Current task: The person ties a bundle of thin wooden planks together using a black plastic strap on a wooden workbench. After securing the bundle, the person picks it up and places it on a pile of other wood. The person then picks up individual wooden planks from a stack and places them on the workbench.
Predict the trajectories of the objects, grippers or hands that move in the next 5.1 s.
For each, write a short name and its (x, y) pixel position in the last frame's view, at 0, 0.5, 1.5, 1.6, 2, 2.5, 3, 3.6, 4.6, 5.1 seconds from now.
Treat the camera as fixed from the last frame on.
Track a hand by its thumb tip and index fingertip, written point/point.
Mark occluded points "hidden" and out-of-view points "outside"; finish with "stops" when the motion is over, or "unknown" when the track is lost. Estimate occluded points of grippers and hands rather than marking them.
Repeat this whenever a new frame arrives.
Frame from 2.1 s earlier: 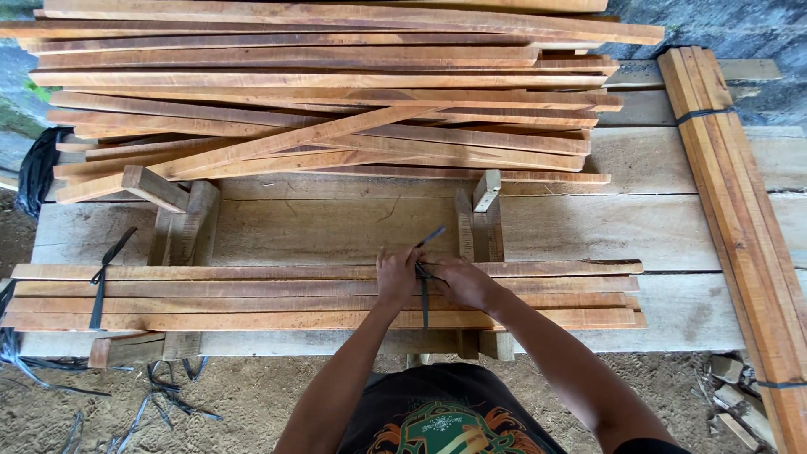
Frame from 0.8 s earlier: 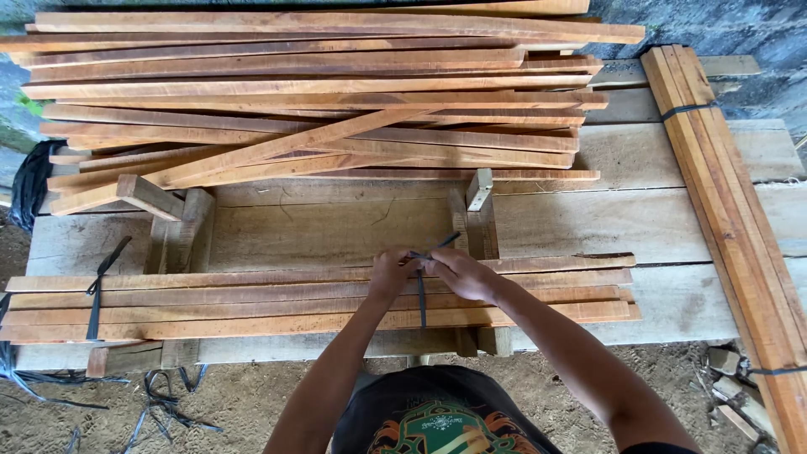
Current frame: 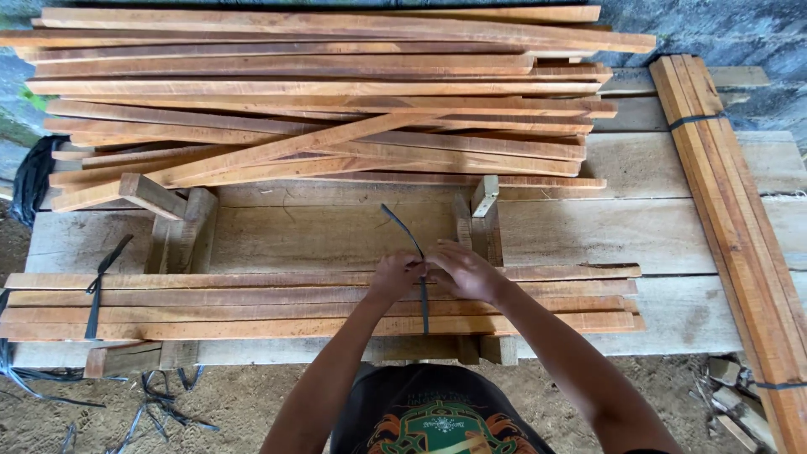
tied bundle of thin wooden planks: (322, 304) (322, 304) (322, 304) (322, 304) (322, 304) (322, 304) (322, 304) (338, 293) (324, 273) (332, 250)
black plastic strap: (422, 274) (424, 275) (423, 276) (423, 275) (425, 273) (423, 265) (423, 264) (418, 310) (399, 254) (400, 251)
left hand: (426, 259)/(422, 256) (422, 272)/(425, 260) (417, 263)/(416, 259) (418, 265)/(417, 260) (423, 266)/(417, 265) (417, 262)/(414, 270) (419, 270)/(417, 278) (271, 298)/(272, 271) (206, 295)/(236, 260) (230, 268)/(224, 241)
right hand: (429, 274)/(423, 257) (430, 269)/(430, 263) (428, 263)/(426, 265) (426, 261)/(427, 264) (429, 260)/(428, 264) (434, 248)/(427, 250) (428, 248)/(422, 250) (384, 271)/(385, 247) (388, 286)/(374, 258) (379, 267)/(387, 241)

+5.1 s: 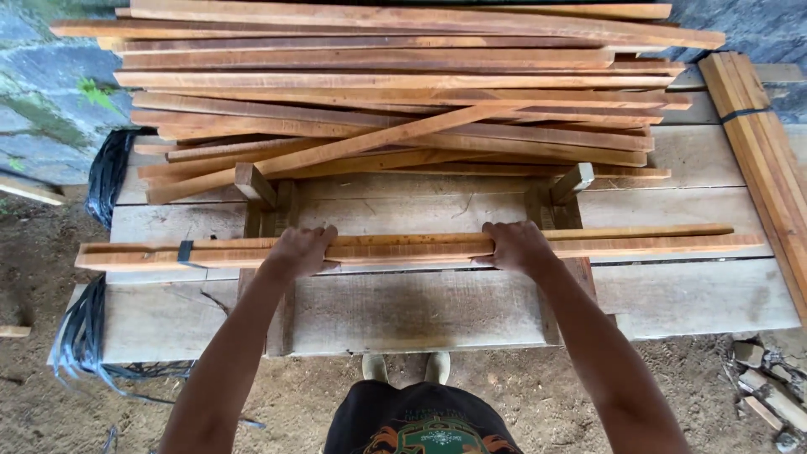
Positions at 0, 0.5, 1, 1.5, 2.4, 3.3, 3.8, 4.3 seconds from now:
tied bundle of thin wooden planks: (416, 248) (428, 220) (426, 223) (429, 271) (422, 243) (417, 241) (425, 233) (426, 281)
black plastic strap: (509, 245) (505, 243) (510, 249) (505, 296) hidden (513, 213) (516, 213) (582, 275)
left hand: (334, 264)/(327, 238) (345, 237)/(339, 213) (346, 239)/(342, 213) (343, 288)/(348, 263) (351, 245)/(349, 220) (342, 243)/(364, 229) (341, 252)/(371, 225) (335, 308)/(351, 275)
right hand: (482, 261)/(487, 236) (483, 230)/(494, 209) (485, 231)/(494, 208) (494, 284)/(496, 261) (467, 252)/(482, 217) (483, 254)/(467, 219) (487, 256)/(469, 219) (509, 298)/(489, 272)

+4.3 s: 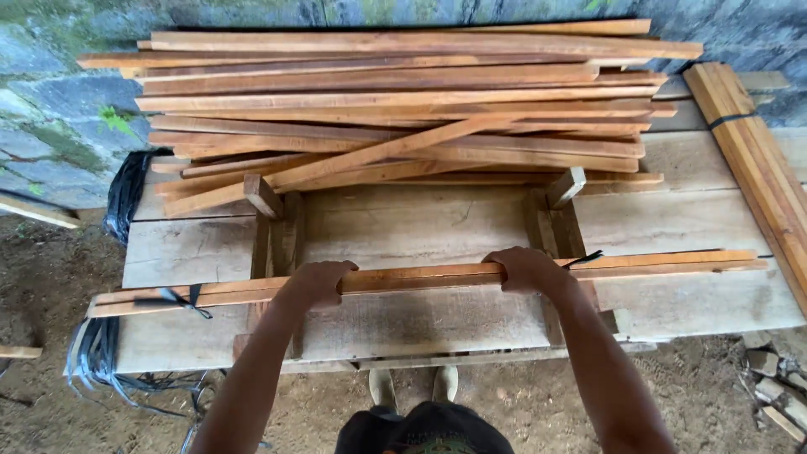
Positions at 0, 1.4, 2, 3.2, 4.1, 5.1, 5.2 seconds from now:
tied bundle of thin wooden planks: (426, 276) (424, 250) (422, 261) (415, 230) (432, 231) (527, 224) (538, 225)
black plastic strap: (577, 262) (554, 232) (537, 223) (508, 206) (515, 191) (762, 227) (787, 251)
left hand: (337, 299)/(353, 269) (347, 268)/(346, 242) (360, 266)/(347, 236) (355, 226)/(344, 205) (371, 250)/(378, 260) (436, 237)/(426, 223) (447, 232)/(436, 218)
right hand: (507, 288)/(487, 264) (480, 261)/(489, 240) (477, 265)/(485, 232) (457, 231)/(467, 198) (442, 202)/(474, 223) (615, 224)/(650, 220) (635, 234)/(664, 219)

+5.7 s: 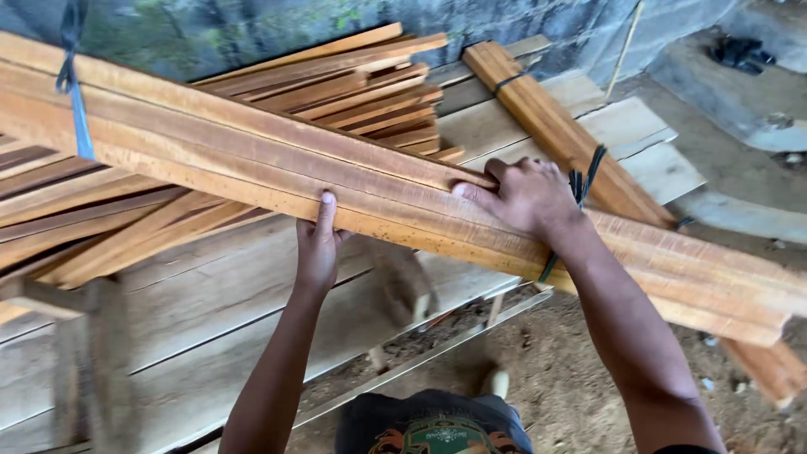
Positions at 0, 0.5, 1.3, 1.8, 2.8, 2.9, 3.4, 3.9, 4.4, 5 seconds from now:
tied bundle of thin wooden planks: (397, 195) (519, 173) (594, 149) (608, 164) (609, 142) (606, 147) (466, 53) stops
black plastic strap: (577, 195) (691, 184) (671, 227) (665, 228) (681, 194) (679, 194) stops
left hand: (330, 196)/(323, 186) (495, 148)/(466, 154) (573, 104)/(543, 123) (580, 103)/(551, 125) (580, 138)/(563, 120) (584, 139)/(562, 119) (597, 157)/(586, 140) (490, 169)/(479, 152) (340, 238)/(329, 219) (246, 277)/(238, 257)
right hand: (459, 191)/(489, 184) (603, 149)/(614, 173) (647, 131)/(651, 167) (645, 144)/(645, 174) (605, 158)/(627, 119) (603, 160)/(625, 121) (600, 158)/(630, 114) (543, 158)/(553, 129) (413, 200)/(413, 163) (321, 208)/(316, 183)

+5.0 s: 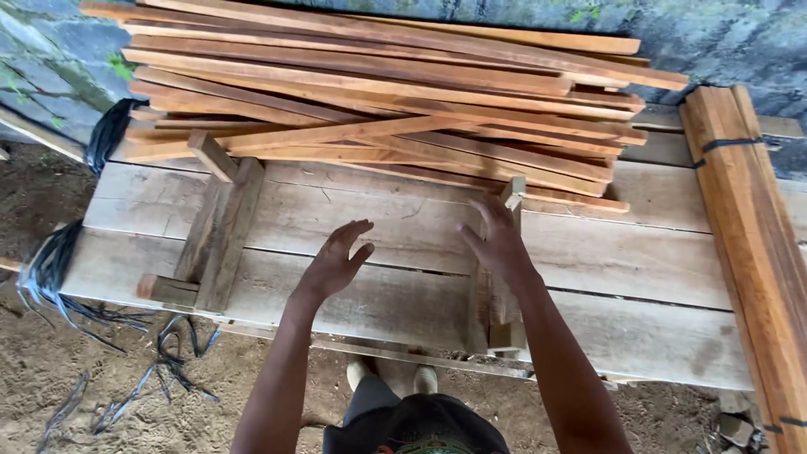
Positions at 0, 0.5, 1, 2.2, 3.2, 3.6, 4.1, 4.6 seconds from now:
long thin wooden plank: (372, 129) (372, 129) (372, 129) (350, 109) (362, 211) (366, 208) stops
left hand: (371, 248)/(373, 226) (285, 177)/(289, 163) (272, 132)/(275, 117) (254, 61)/(247, 49) (279, 187)/(279, 173) (284, 174)/(290, 168) (279, 191)/(279, 175) (284, 203)/(277, 190)
right hand: (459, 228)/(468, 202) (401, 167)/(411, 150) (400, 132)/(405, 117) (411, 95)/(411, 85) (386, 201)/(401, 192) (391, 192)/(399, 190) (392, 208)/(401, 192) (393, 210)/(402, 196)

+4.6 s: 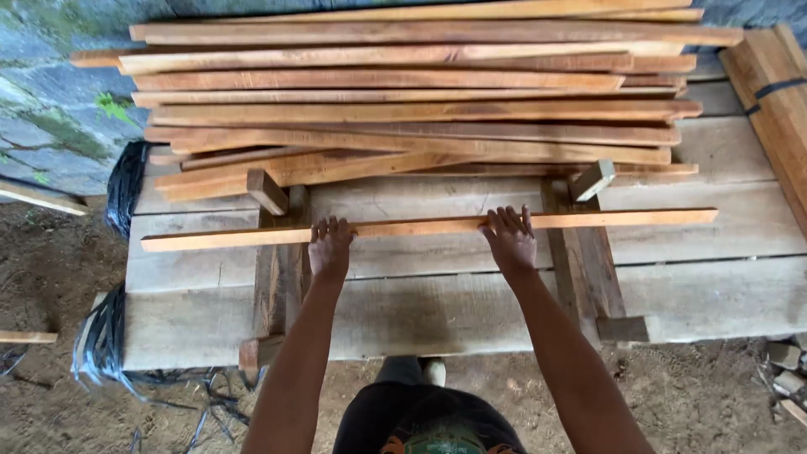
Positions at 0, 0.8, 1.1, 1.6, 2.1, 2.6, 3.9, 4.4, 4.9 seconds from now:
long thin wooden plank: (426, 227) (428, 248) (432, 254) (428, 270) (433, 268) (433, 273) (422, 304) (426, 297) (422, 310)
left hand: (353, 239)/(343, 227) (348, 255)/(347, 255) (352, 259)/(351, 246) (351, 273)/(345, 275) (351, 276)/(346, 271) (351, 283)/(348, 268) (349, 312)/(344, 311) stops
right hand: (479, 229)/(488, 213) (490, 249)/(495, 236) (498, 255)/(497, 237) (498, 267)/(500, 258) (503, 270)/(499, 260) (501, 272)/(497, 256) (499, 305)/(500, 295) (500, 302)/(500, 288) (502, 307)/(501, 298)

